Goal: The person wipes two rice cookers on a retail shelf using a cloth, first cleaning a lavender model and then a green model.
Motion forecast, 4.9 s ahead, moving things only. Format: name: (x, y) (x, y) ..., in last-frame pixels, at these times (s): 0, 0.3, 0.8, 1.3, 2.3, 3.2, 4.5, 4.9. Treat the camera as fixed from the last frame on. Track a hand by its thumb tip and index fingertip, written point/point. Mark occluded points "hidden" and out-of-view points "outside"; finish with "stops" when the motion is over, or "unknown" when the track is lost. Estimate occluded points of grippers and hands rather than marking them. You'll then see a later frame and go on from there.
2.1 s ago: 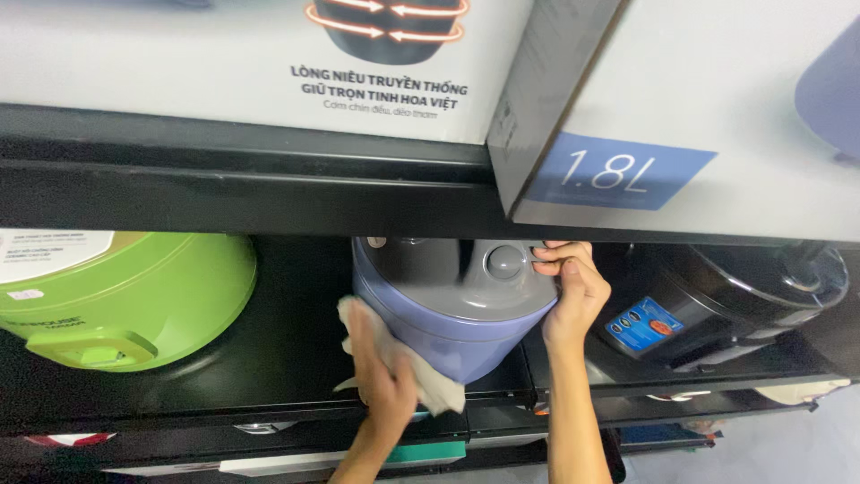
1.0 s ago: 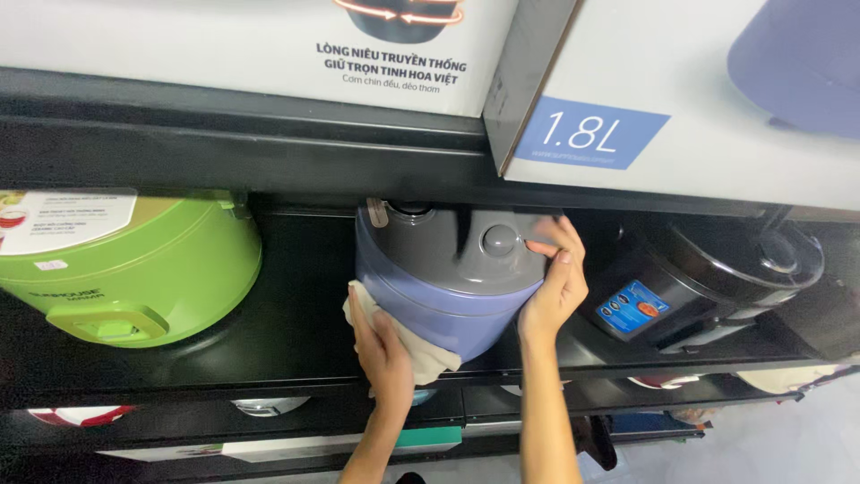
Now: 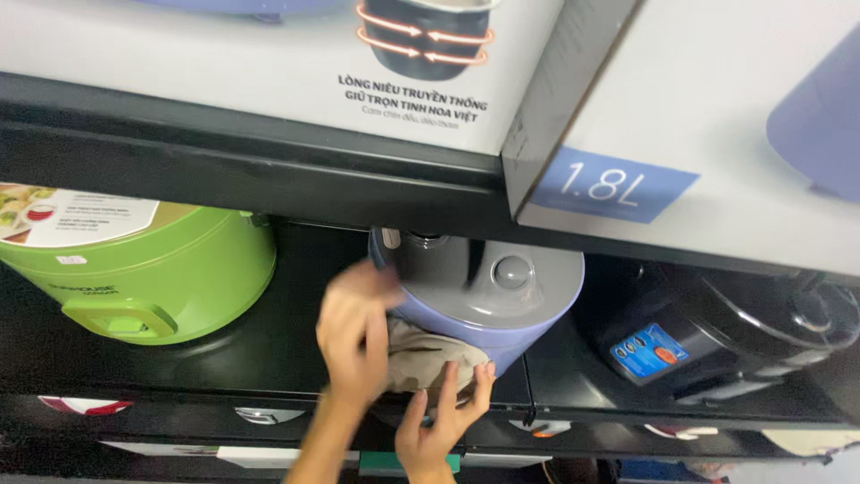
lavender rice cooker: (476, 296) (475, 295) (441, 294) (440, 290) (455, 298) stops
beige cleaning cloth: (430, 360) (449, 367) (513, 334) (452, 343) (500, 338) (476, 359) (492, 327) (457, 363)
left hand: (383, 311)/(392, 289) (398, 260)/(402, 234) (423, 295)/(407, 259) (410, 311)/(365, 246) (407, 297)/(396, 262) stops
right hand: (423, 391)/(453, 364) (442, 375)/(496, 354) (493, 337)/(537, 315) (440, 350)/(485, 317) (524, 326)/(539, 292) (500, 349)/(508, 326) (491, 334)/(542, 305) (438, 366)/(491, 353)

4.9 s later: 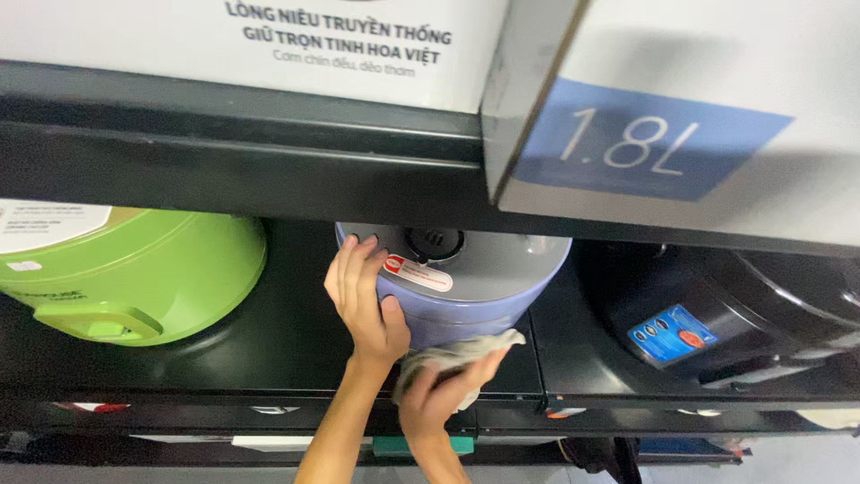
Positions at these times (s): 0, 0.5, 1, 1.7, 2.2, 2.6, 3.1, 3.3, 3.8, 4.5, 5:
beige cleaning cloth: (457, 358) (496, 340) (476, 332) (454, 351) (497, 341) (461, 348) (474, 359) (436, 359) (500, 331) (488, 331) (441, 341)
left hand: (391, 294)/(382, 252) (390, 292)/(381, 250) (393, 292)/(382, 250) (395, 294)/(382, 250) (394, 293)/(383, 250) (398, 293)/(384, 251) (395, 292)/(382, 249) (378, 298)/(387, 246) (372, 292)/(383, 246) (389, 288)/(388, 251) (390, 287)/(386, 251)
right hand: (435, 360)/(495, 346) (518, 323)/(544, 291) (458, 336)/(515, 313) (425, 361)/(462, 342) (516, 331)/(542, 299) (421, 357)/(458, 334) (468, 365)/(519, 336) (395, 379)/(432, 349) (499, 325)/(551, 298) (505, 321)/(555, 287) (418, 341)/(474, 323)

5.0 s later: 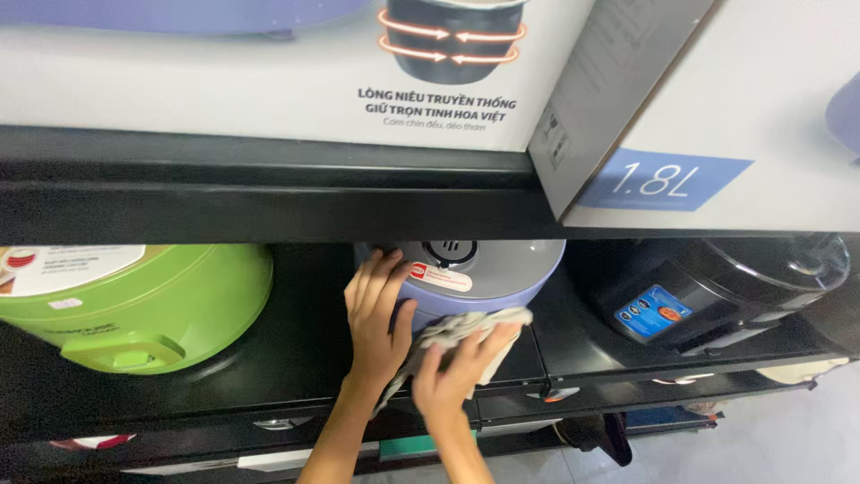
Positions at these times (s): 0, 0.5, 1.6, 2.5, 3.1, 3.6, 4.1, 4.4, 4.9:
lavender rice cooker: (460, 288) (458, 298) (462, 296) (463, 302) (467, 304) (462, 303) (462, 302) (466, 288) (468, 295)
beige cleaning cloth: (460, 339) (471, 355) (467, 342) (468, 336) (463, 366) (488, 324) (493, 344) (463, 356) (519, 323)
right hand: (438, 341)/(487, 320) (478, 351)/(514, 330) (451, 341)/(504, 323) (463, 337)/(526, 315) (462, 374)/(502, 344) (477, 331)/(526, 296) (515, 332)/(528, 308) (444, 361)/(485, 340) (534, 317)/(565, 279)

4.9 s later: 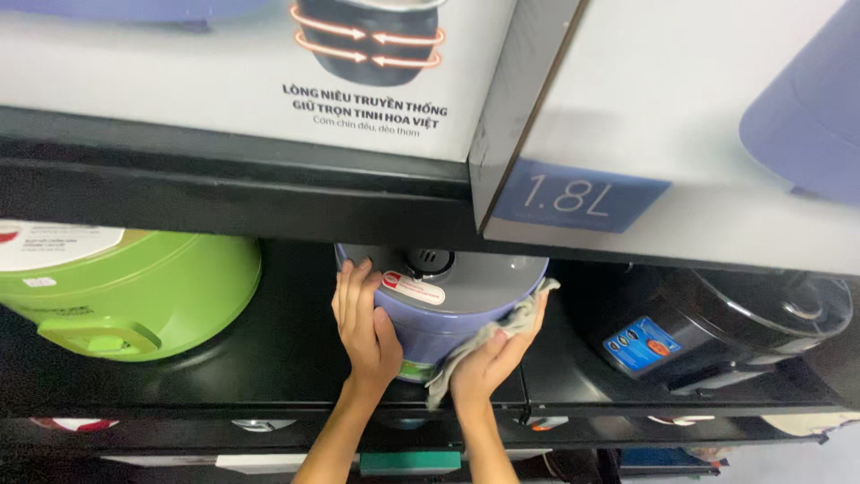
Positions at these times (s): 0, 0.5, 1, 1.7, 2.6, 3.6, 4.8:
beige cleaning cloth: (489, 333) (447, 366) (468, 363) (444, 365) (473, 357) (455, 352) (455, 348)
right hand: (503, 328)/(541, 292) (422, 372)/(440, 345) (472, 362)/(509, 344) (420, 376)/(436, 359) (473, 353)/(518, 326) (458, 348)/(504, 323) (455, 346)/(503, 321)

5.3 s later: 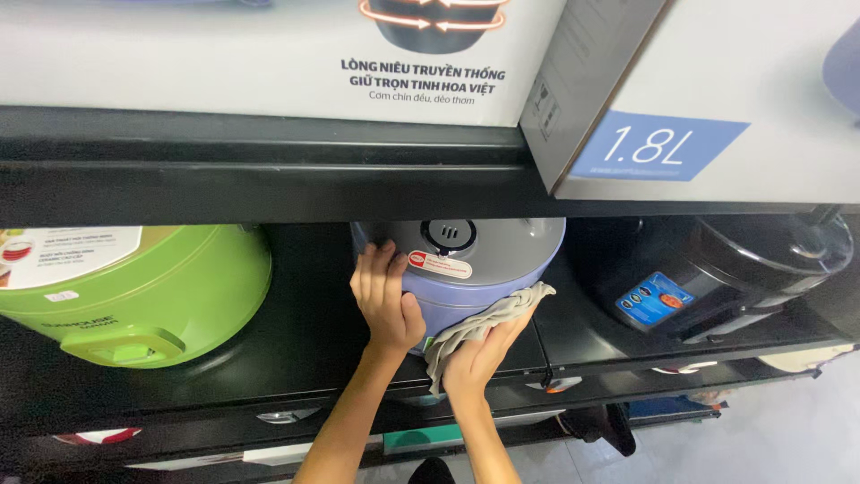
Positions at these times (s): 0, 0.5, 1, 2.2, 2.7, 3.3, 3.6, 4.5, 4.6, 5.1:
beige cleaning cloth: (482, 323) (483, 323) (484, 322) (498, 308) (471, 335) (478, 317) (502, 313) (505, 300) (522, 285) (491, 321)
left hand: (409, 290)/(403, 255) (409, 292)/(402, 255) (410, 291)/(402, 255) (409, 290)/(401, 254) (410, 289)/(400, 253) (412, 290)/(401, 253) (431, 297)/(391, 231) (461, 282)/(439, 248) (444, 282)/(425, 239) (461, 285)/(421, 244)
right hand: (483, 321)/(528, 292) (483, 323)/(530, 293) (484, 320)/(529, 293) (494, 309)/(550, 276) (465, 335)/(514, 315) (465, 324)/(509, 291) (499, 317)/(551, 278) (507, 300)/(546, 268) (535, 281)/(567, 245) (475, 327)/(526, 303)

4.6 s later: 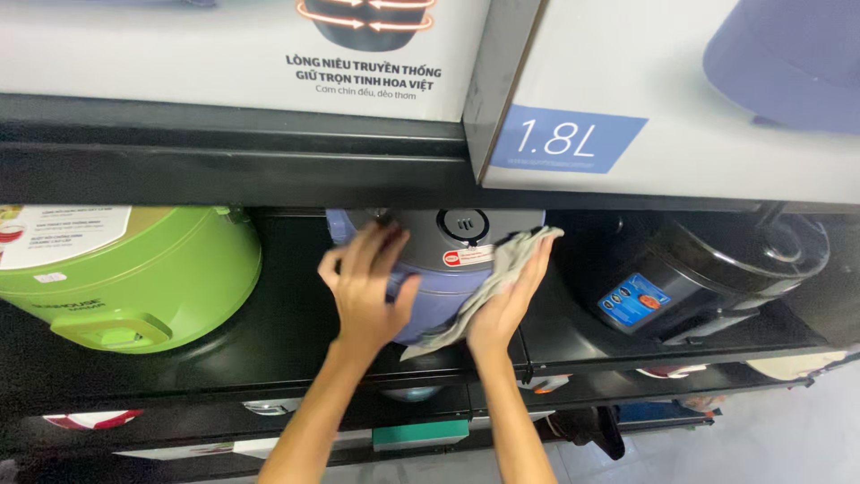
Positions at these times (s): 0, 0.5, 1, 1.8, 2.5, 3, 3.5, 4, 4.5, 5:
lavender rice cooker: (435, 269) (441, 265) (449, 268) (451, 267) (450, 269) (453, 267) (451, 263) (447, 271) (446, 274) (442, 267)
beige cleaning cloth: (494, 282) (465, 317) (503, 299) (494, 306) (492, 308) (498, 291) (471, 329) (492, 312) (497, 308) (455, 333)
left hand: (419, 277)/(401, 236) (433, 280)/(395, 240) (466, 281)/(429, 245) (418, 284)/(426, 247) (419, 286)/(423, 250) (422, 293)/(426, 255) (427, 287)/(424, 255) (393, 270)/(359, 233) (423, 291)/(379, 265) (397, 286)/(335, 247)
right hand: (506, 278)/(538, 244) (450, 322)/(500, 300) (519, 286)/(541, 257) (498, 303)/(531, 276) (506, 298)/(530, 271) (493, 294)/(535, 261) (426, 342)/(451, 312) (495, 301)/(535, 269) (514, 292)/(529, 257) (426, 334)/(455, 311)

